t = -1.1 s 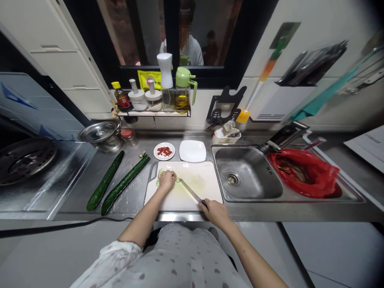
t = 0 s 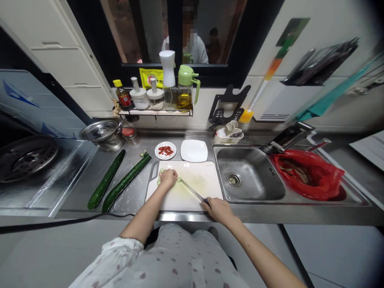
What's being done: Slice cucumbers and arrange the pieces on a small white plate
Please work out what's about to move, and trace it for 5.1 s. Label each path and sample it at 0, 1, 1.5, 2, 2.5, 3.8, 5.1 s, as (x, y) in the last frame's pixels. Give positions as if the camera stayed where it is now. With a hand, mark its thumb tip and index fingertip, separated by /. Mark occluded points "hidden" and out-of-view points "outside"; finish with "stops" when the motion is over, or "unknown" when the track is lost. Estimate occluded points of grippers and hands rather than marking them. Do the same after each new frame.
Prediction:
black-handled kitchen knife: (194, 192) (193, 191) (192, 191) (192, 190) (194, 194) (197, 204) (216, 191)
thin cucumber slice: (179, 180) (179, 180) (179, 180) (179, 180) (179, 180) (164, 185) (159, 184)
left hand: (176, 178)/(176, 177) (175, 177)/(177, 177) (176, 178)/(176, 177) (175, 177)/(176, 177) (176, 177)/(176, 177) (164, 185)/(162, 185) (157, 186)/(157, 184)
right hand: (203, 202)/(207, 205) (200, 200)/(205, 202) (201, 200)/(206, 202) (200, 201)/(205, 202) (201, 202)/(206, 204) (205, 206)/(209, 209) (216, 193)/(218, 199)

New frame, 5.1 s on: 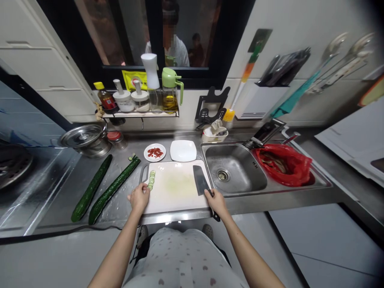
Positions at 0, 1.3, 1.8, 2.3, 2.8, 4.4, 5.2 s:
square white plate: (183, 150) (183, 150) (184, 150) (183, 150) (180, 166) (176, 179) (174, 179)
left hand: (148, 188)/(148, 187) (170, 167)/(168, 162) (174, 160)/(173, 162) (173, 160)/(172, 162) (168, 179)/(165, 181) (164, 194)/(162, 196) (150, 189)/(147, 189)
right hand: (206, 189)/(209, 195) (197, 159)/(200, 159) (196, 158)/(196, 160) (195, 155)/(196, 157) (193, 174)/(196, 177) (191, 189)/(192, 189) (192, 189)/(192, 186)

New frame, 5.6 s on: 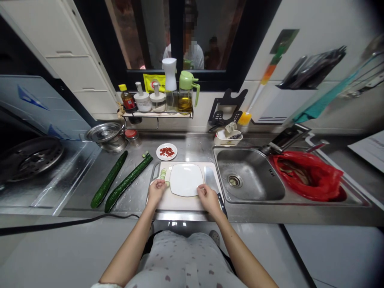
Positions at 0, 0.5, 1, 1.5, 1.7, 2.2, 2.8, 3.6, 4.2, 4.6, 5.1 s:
thin cucumber slice: (167, 184) (180, 181) (182, 179) (184, 179) (183, 179) (184, 179) (184, 177) (185, 172) stops
left hand: (167, 183)/(164, 182) (181, 181)/(178, 179) (181, 176)/(180, 177) (184, 176)/(179, 170) (184, 176)/(178, 169) (184, 177)/(181, 168) (182, 176)/(183, 171) (183, 172)/(185, 169) stops
right hand: (199, 188)/(198, 190) (184, 181)/(183, 180) (188, 178)/(185, 178) (186, 179)/(185, 180) (186, 179)/(186, 182) (187, 180)/(187, 182) (188, 178)/(187, 180) (188, 175)/(187, 175) (188, 173)/(187, 172) stops

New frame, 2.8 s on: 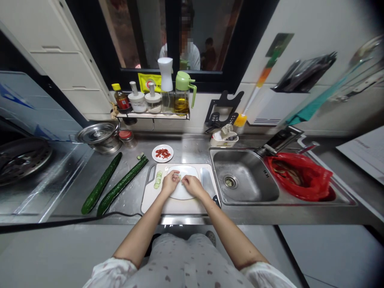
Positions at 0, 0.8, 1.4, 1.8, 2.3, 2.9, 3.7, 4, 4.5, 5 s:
thin cucumber slice: (181, 179) (182, 173) stops
thin cucumber slice: (157, 186) (157, 186) (157, 186) (157, 186) (157, 186) (157, 186) (157, 186) (156, 186) (158, 184) (177, 181)
left hand: (178, 179)/(179, 173) (179, 174)/(181, 171) (179, 172)/(180, 170) (179, 171)/(180, 169) (179, 171)/(180, 169) (179, 175)/(183, 172) (160, 187)/(159, 184) (156, 188)/(153, 186) (159, 183)/(156, 183) (177, 182)/(175, 179)
right hand: (184, 181)/(183, 182) (184, 177)/(183, 176) (184, 175)/(183, 174) (184, 174)/(183, 173) (184, 174)/(183, 173) (184, 176)/(183, 174) (192, 185)/(190, 183) (191, 185)/(189, 184) (191, 186)/(188, 185) (179, 182)/(179, 181)

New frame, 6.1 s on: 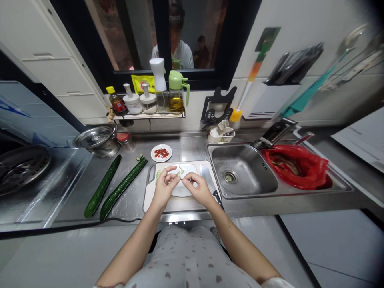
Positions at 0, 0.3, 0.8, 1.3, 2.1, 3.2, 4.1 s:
thin cucumber slice: (181, 179) (181, 178) (182, 177) (182, 171) stops
left hand: (181, 176)/(176, 167) (180, 175)/(177, 167) (181, 176)/(177, 171) (180, 170)/(177, 169) stops
right hand: (183, 180)/(184, 184) (183, 178)/(184, 183) (183, 176)/(185, 180) (185, 169)/(186, 171) (186, 167)/(184, 168) stops

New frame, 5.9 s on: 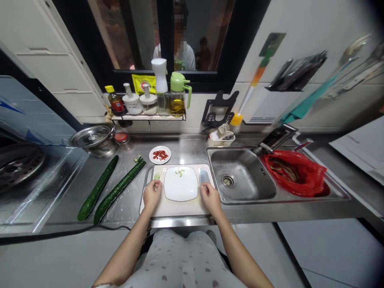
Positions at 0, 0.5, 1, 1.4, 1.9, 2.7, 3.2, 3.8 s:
thin cucumber slice: (155, 186) (155, 186) (155, 186) (153, 187) (160, 183) (180, 183) (183, 185) (186, 184)
left hand: (160, 184)/(160, 183) (151, 191)/(151, 190) (155, 187)/(151, 186) (155, 187)/(152, 185) (159, 184)/(158, 182) (179, 182)/(177, 181) (182, 183)/(181, 177) (186, 183)/(183, 174)
right hand: (202, 186)/(200, 187) (202, 189)/(200, 190) (192, 194)/(190, 195) (192, 193)/(191, 194) (191, 191)/(190, 191) (185, 183)/(183, 184) (185, 185)/(184, 188) (189, 184)/(188, 186)

